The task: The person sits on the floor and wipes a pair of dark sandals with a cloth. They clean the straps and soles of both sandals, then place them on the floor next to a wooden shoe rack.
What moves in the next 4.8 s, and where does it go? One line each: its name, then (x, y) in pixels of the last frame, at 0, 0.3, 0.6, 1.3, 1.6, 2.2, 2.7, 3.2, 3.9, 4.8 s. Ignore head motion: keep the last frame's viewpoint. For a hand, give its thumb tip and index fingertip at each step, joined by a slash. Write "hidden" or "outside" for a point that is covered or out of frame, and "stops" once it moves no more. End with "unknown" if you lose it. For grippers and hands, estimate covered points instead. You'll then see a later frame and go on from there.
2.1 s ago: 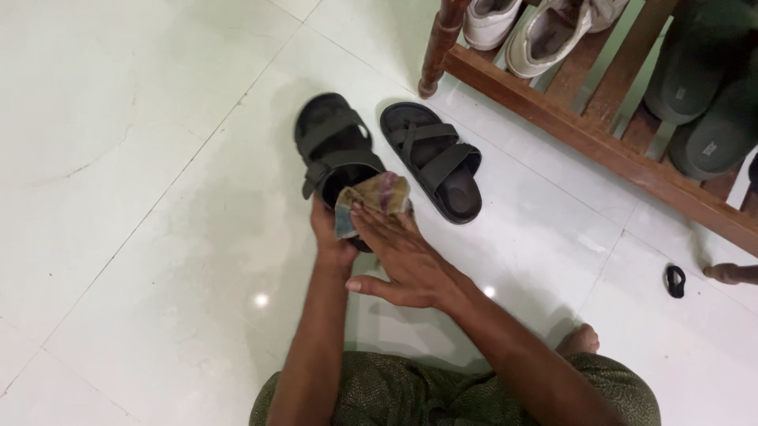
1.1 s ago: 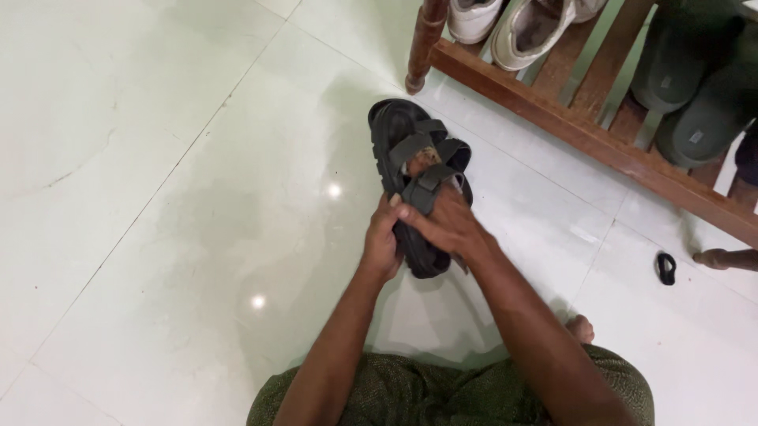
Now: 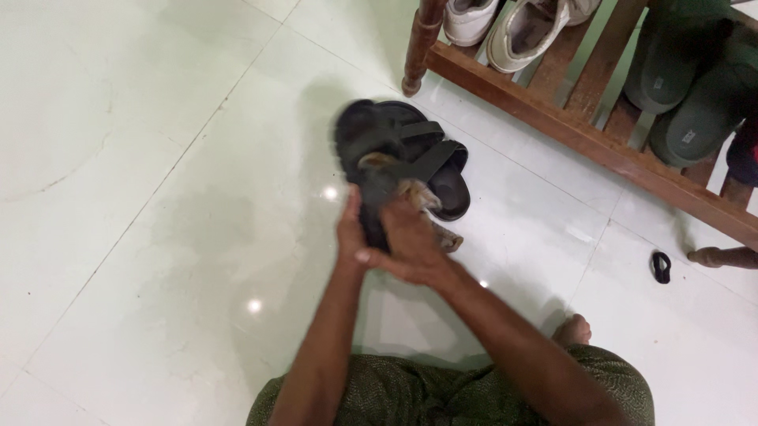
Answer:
dark strapped sandal: (377, 175) (370, 176) (399, 182) (414, 191) (351, 169) (392, 181) (408, 200) (327, 175) (300, 168) (336, 163)
multicolored cloth rag: (415, 199) (378, 235) (419, 260) (430, 172) (373, 219) (403, 209) (425, 223) (357, 223) (344, 225) (357, 229)
left hand: (350, 193)/(371, 185) (344, 196)/(361, 185) (369, 197)/(394, 182) (392, 201)/(409, 188) (332, 194)/(356, 182) (368, 201)/(379, 184) (378, 209)/(401, 201) (300, 193)/(318, 179) (288, 194)/(307, 174) (318, 191)/(337, 179)
right hand: (360, 255)/(380, 212) (391, 230)/(369, 191) (400, 202)/(405, 158) (393, 229)/(396, 180) (354, 294)/(366, 211) (363, 253)/(375, 211) (408, 230)/(399, 222) (339, 280)/(350, 229) (348, 300)/(340, 239) (366, 262)/(350, 216)

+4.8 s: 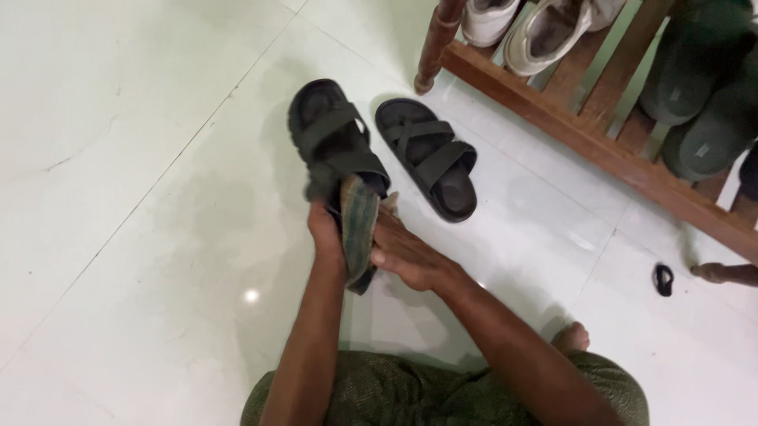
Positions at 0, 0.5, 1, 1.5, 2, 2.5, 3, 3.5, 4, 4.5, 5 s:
dark strapped sandal: (339, 160) (397, 191) (412, 196) (333, 183) (349, 183) (298, 179) (324, 172) (324, 172) (299, 182) (343, 180) (354, 186)
multicolored cloth rag: (360, 227) (419, 254) (430, 235) (406, 209) (430, 196) (411, 214) (372, 220) (369, 223) (371, 217) (384, 205) (389, 197)
left hand: (321, 188)/(340, 176) (369, 205)/(392, 194) (392, 215)/(403, 203) (294, 184)/(316, 177) (284, 195)/(351, 186) (264, 187)/(323, 155) (312, 185)/(352, 168) (307, 185)/(341, 165) (271, 189)/(312, 160) (322, 191)/(363, 172) (334, 193)/(371, 176)
right hand: (369, 260)/(353, 213) (375, 235)/(384, 193) (403, 207)/(391, 195) (441, 170)/(435, 172) (426, 170)/(427, 152) (407, 179)/(400, 193) (349, 254)/(366, 220) (347, 264)/(368, 242) (369, 221)/(376, 221) (362, 237)/(397, 232) (365, 225)/(400, 201)

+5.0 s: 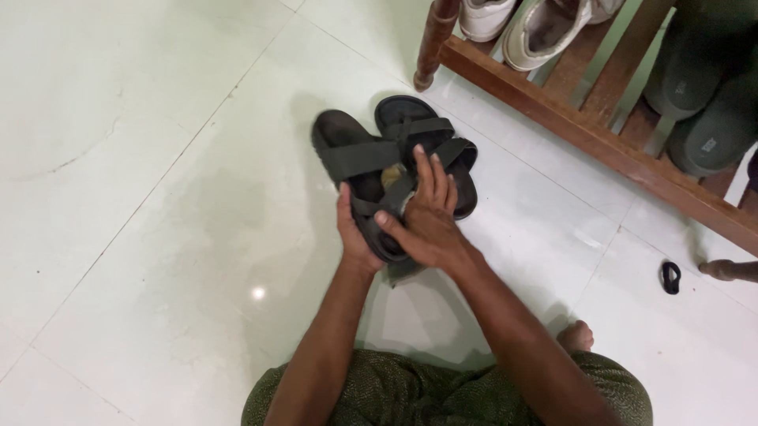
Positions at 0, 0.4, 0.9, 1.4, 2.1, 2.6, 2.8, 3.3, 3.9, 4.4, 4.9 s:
dark strapped sandal: (364, 180) (320, 171) (353, 177) (347, 169) (299, 192) (346, 197) (432, 174) (362, 183) (339, 172) (414, 202) (316, 176)
multicolored cloth rag: (398, 192) (375, 196) (401, 202) (398, 189) (404, 207) (420, 157) (404, 224) (406, 163) (396, 190) (473, 139) (370, 208)
left hand: (343, 186)/(380, 170) (296, 179)/(326, 156) (339, 185)/(374, 169) (334, 180)/(368, 162) (341, 184)/(318, 169) (406, 207)/(383, 175) (359, 206)/(365, 158) (352, 193)/(350, 157) (325, 176)/(323, 165) (396, 207)/(387, 155) (304, 182)/(306, 176)
right hand: (374, 218)/(409, 196) (350, 256)/(377, 245) (373, 236)/(377, 195) (367, 263)/(378, 183) (410, 180)/(405, 185) (411, 191)/(415, 178) (448, 177)/(450, 144) (406, 198)/(397, 176) (399, 194)/(381, 207) (487, 153)/(480, 116) (353, 262)/(378, 188)

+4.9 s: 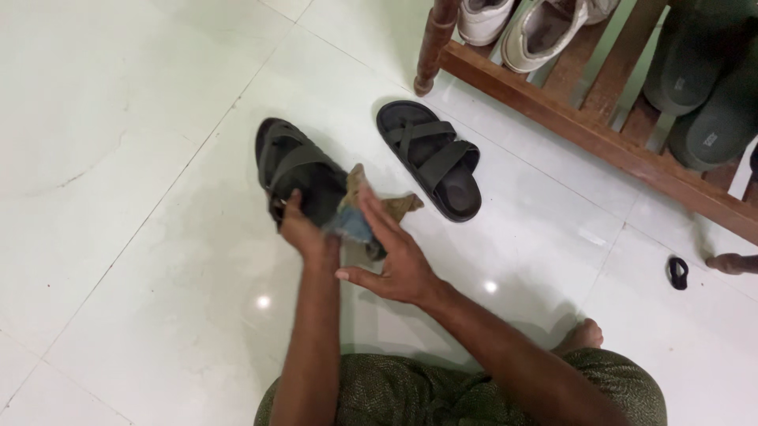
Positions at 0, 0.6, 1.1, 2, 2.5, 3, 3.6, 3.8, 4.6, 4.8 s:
dark strapped sandal: (308, 183) (364, 183) (357, 170) (324, 198) (300, 189) (285, 198) stops
dark strapped sandal: (429, 160) (429, 160) (429, 160) (419, 152) (435, 142) (343, 180) (334, 171) (338, 169) (375, 182) (318, 168)
multicolored cloth rag: (362, 213) (438, 207) (389, 188) (482, 247) (484, 245) (461, 227) (386, 223) (383, 206) (427, 203) (372, 207)
left hand: (297, 190)/(299, 184) (288, 215)/(291, 150) (348, 199)/(309, 179) (277, 174)/(239, 168) (352, 215)/(359, 185) (358, 196)/(358, 173) (326, 195)/(352, 175) (335, 187)/(356, 176) (364, 195)/(383, 182) (304, 178)/(331, 161)
right hand: (348, 268)/(369, 193) (467, 163)/(440, 162) (377, 223)/(378, 193) (436, 191)/(464, 186) (458, 175)/(464, 194) (448, 159)/(437, 171) (413, 190)/(401, 183) (377, 216)/(373, 189) (374, 255)/(379, 185) (362, 298)/(357, 224)

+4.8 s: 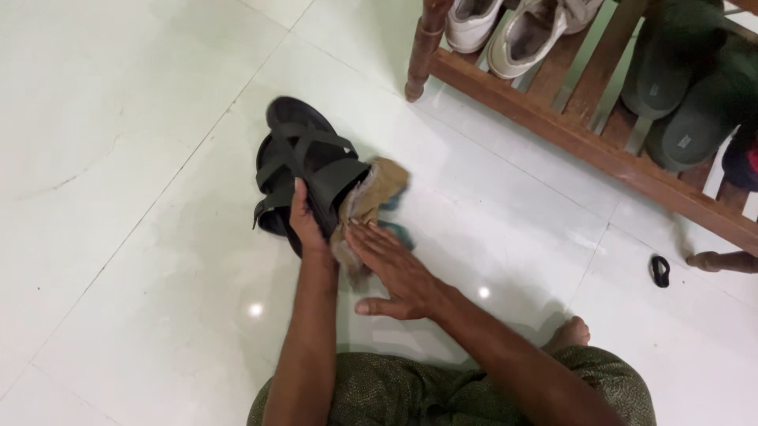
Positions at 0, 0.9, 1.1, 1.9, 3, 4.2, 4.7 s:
dark strapped sandal: (320, 166) (335, 169) (343, 172) (331, 166) (376, 186) (382, 204) (396, 218)
multicolored cloth rag: (372, 207) (383, 202) (386, 199) (384, 209) (410, 139) (428, 188) (431, 165)
left hand: (304, 179)/(332, 163) (313, 184)/(344, 166) (326, 184)/(359, 168) (315, 178)/(331, 154) (382, 198)/(360, 165) (345, 185)/(354, 164) (366, 199)/(387, 190)
right hand: (362, 295)/(357, 224) (379, 279)/(360, 228) (378, 244)/(367, 212) (389, 240)/(379, 228) (394, 199)/(384, 167) (430, 167)/(416, 161) (441, 174)/(428, 128)

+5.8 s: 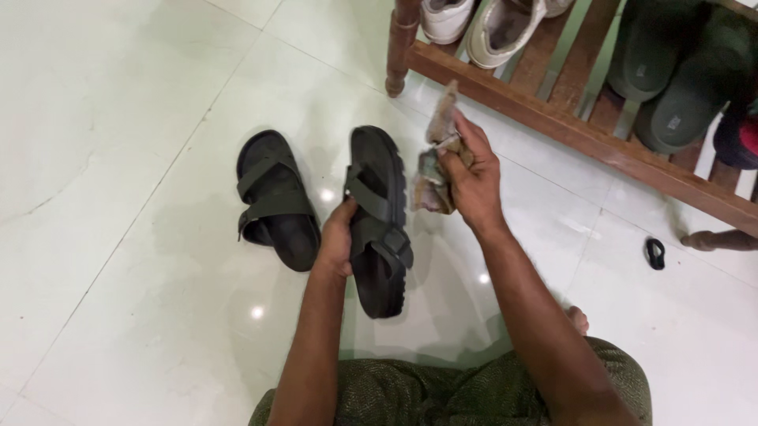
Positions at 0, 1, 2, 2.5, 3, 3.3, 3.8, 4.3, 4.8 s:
dark strapped sandal: (378, 221) (360, 206) (380, 222) (323, 194) (341, 164) (334, 178) (312, 171) (354, 173) (349, 173)
multicolored cloth rag: (439, 166) (459, 410) (398, 155) (389, 204) (415, 217) (394, 183) (360, 218) (360, 238) (363, 217)
left hand: (353, 197)/(376, 192) (333, 185)/(355, 177) (352, 199)/(372, 186) (291, 186)/(307, 171) (304, 194)/(329, 168) (302, 186)/(338, 162) (293, 191)/(327, 167) (331, 198)/(362, 180) (328, 185)/(360, 170)
right hand: (442, 159)/(449, 119) (567, 268)/(535, 249) (404, 166)/(398, 129) (394, 198)/(383, 191) (396, 204)/(399, 206) (395, 198)/(395, 175) (379, 224)/(372, 192) (374, 237)/(360, 198) (373, 234)/(373, 193)

